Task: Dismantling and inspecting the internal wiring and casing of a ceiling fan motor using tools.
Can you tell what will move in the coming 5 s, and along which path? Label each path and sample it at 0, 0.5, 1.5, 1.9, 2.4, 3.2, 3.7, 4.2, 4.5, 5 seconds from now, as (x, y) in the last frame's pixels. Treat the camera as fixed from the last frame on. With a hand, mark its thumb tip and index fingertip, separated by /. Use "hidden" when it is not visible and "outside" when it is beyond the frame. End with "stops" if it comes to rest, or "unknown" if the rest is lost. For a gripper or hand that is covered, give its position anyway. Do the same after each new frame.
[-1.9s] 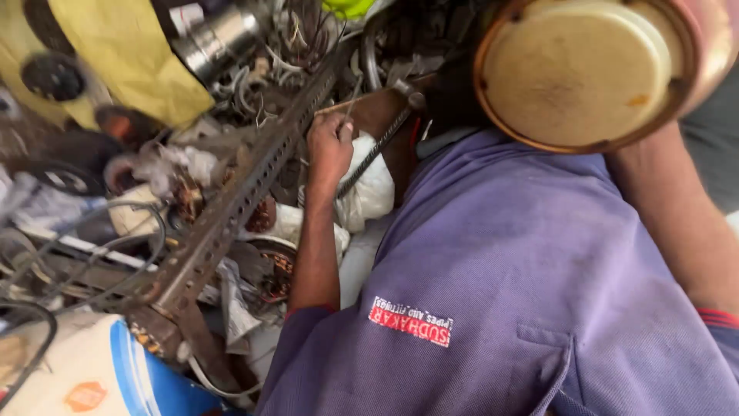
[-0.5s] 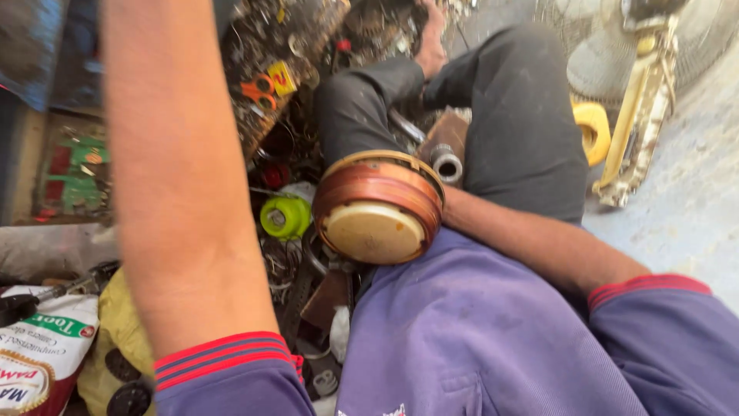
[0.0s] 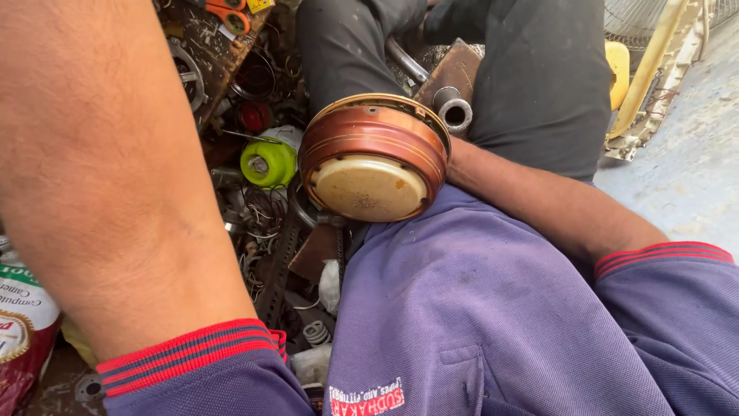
copper-brown ceiling fan motor: (374, 159) (383, 178) (366, 174) (371, 179) (370, 179) (376, 189) (356, 213) (360, 211) (358, 212) (377, 221)
right hand: (426, 213)/(401, 207) (397, 161)/(364, 157) (380, 148)/(349, 142) (384, 155)/(359, 150) (385, 158)/(353, 152) (406, 169)/(350, 154) (367, 169)/(376, 163) (372, 169)/(378, 165) (387, 173)/(397, 163) (418, 213)/(412, 165)

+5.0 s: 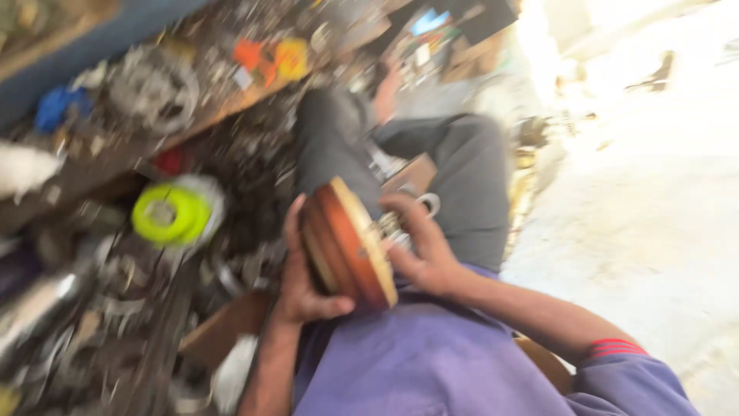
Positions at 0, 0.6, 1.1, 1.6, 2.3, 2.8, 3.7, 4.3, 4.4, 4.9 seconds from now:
copper-brown ceiling fan motor: (346, 246) (371, 246) (348, 251) (342, 252) (328, 248) (331, 242) (336, 239) stops
orange-handled scissors: (252, 64) (252, 64) (252, 64) (252, 64) (252, 64) (251, 57) (235, 43) (182, 154) (198, 179) (278, 258)
left hand: (347, 311)/(295, 199) (370, 281)/(345, 184) (384, 312)/(318, 199) (381, 311)/(311, 202) (254, 201)/(239, 177) (242, 38)/(246, 28) (233, 58)/(225, 46) (178, 159)/(156, 151) (186, 180)/(165, 174) (284, 265)/(260, 249)
right hand: (385, 246)/(384, 202) (392, 254)/(368, 202) (382, 252)/(342, 212) (376, 249)/(337, 213) (360, 247)/(326, 189) (357, 242)/(331, 184) (364, 233)/(336, 178) (361, 238)/(332, 181) stops

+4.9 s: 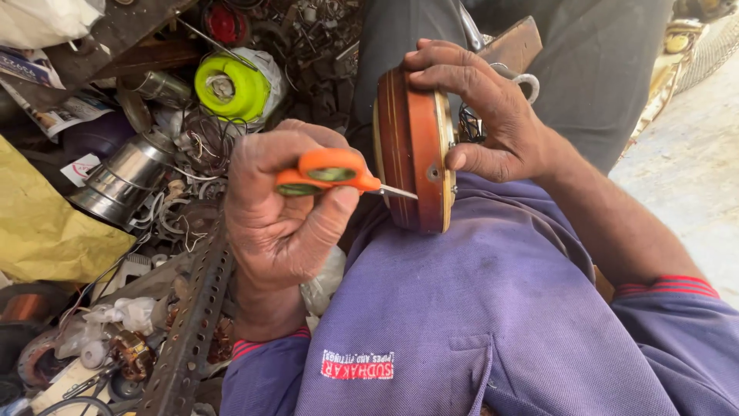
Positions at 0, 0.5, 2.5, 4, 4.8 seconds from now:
orange-handled scissors: (346, 178) (369, 175) outside outside outside
left hand: (352, 188)/(326, 164) (376, 183)/(368, 170) outside unknown
right hand: (452, 170)/(419, 79) (446, 172)/(416, 80) (459, 168)/(425, 90) (456, 157)/(424, 77) (458, 154)/(424, 78)

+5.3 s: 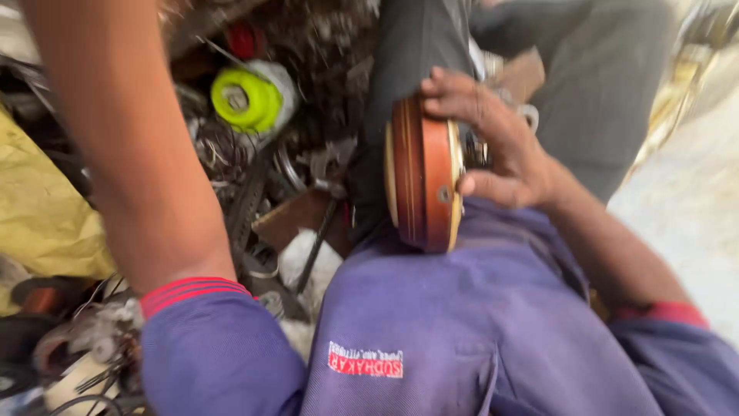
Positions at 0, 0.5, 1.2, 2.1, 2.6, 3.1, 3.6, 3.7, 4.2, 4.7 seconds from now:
copper-brown ceiling fan motor: (424, 173) (428, 169) (434, 166) (432, 167) (431, 166) (431, 167) (427, 176) (425, 177) (416, 171) (405, 183)
small metal screw: hidden (443, 193) hidden (451, 192) (443, 194) (443, 191) hidden hidden hidden (419, 177)
left hand: (370, 67)/(364, 57) (431, 201)/(436, 191) (429, 195)/(444, 177) (442, 207)/(450, 187) (441, 203)/(437, 187) (446, 204)/(443, 183) (444, 202)/(440, 188) (442, 203)/(438, 194) (430, 193)/(423, 182) outside
right hand: (460, 185)/(434, 103) (457, 189)/(434, 106) (455, 183)/(434, 103) (451, 187)/(433, 106) (452, 187)/(431, 107) (454, 187)/(434, 108) (453, 186)/(427, 101) (449, 186)/(425, 101) (440, 174)/(416, 92) (431, 175)/(409, 90)

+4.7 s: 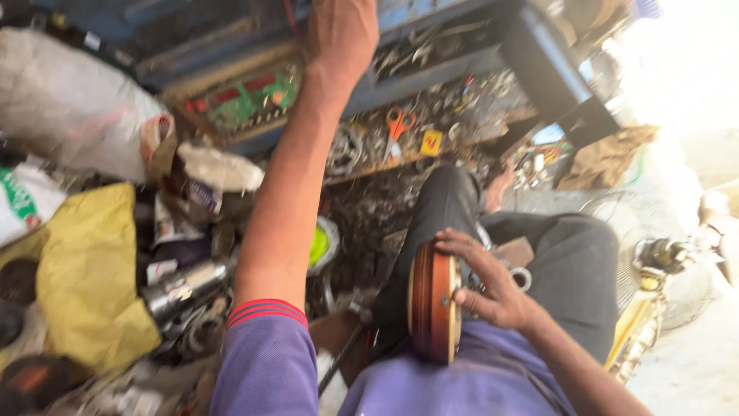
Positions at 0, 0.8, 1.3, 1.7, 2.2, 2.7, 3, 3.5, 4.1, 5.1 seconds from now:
copper-brown ceiling fan motor: (435, 303) (443, 295) (441, 277) (448, 283) (455, 298) stops
left hand: outside/(368, 4) (443, 188)/(435, 189) (442, 239)/(435, 234) (450, 255)/(438, 250) (466, 283)/(455, 275) (459, 283)/(448, 277) (460, 287)/(447, 278) (455, 285)/(442, 277) stops
right hand: (456, 299)/(443, 243) (464, 281)/(449, 232) (445, 281)/(446, 219) (456, 236)/(448, 224) (452, 250)/(452, 240) (450, 249)/(457, 240) (447, 251)/(454, 243) (445, 249)/(447, 240) (441, 252)/(442, 241) (446, 248)/(450, 238)

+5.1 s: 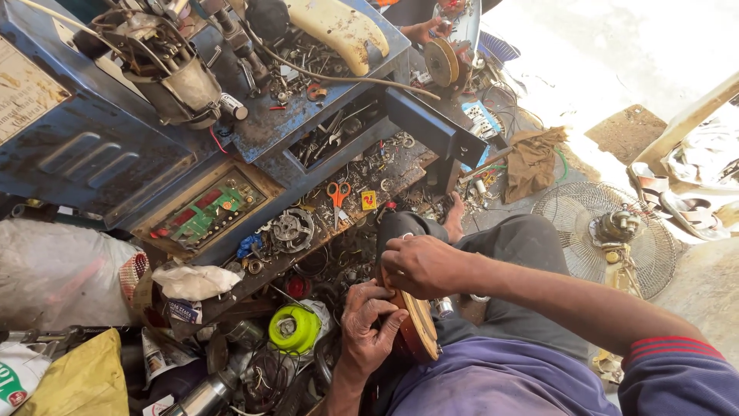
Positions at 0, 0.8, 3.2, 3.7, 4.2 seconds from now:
copper-brown ceiling fan motor: (415, 321) (415, 322) hidden hidden (398, 266)
left hand: (409, 314)/(395, 309) (412, 315)/(399, 310) (412, 298)/(406, 292) (412, 293)/(404, 287) (416, 290)/(408, 286)

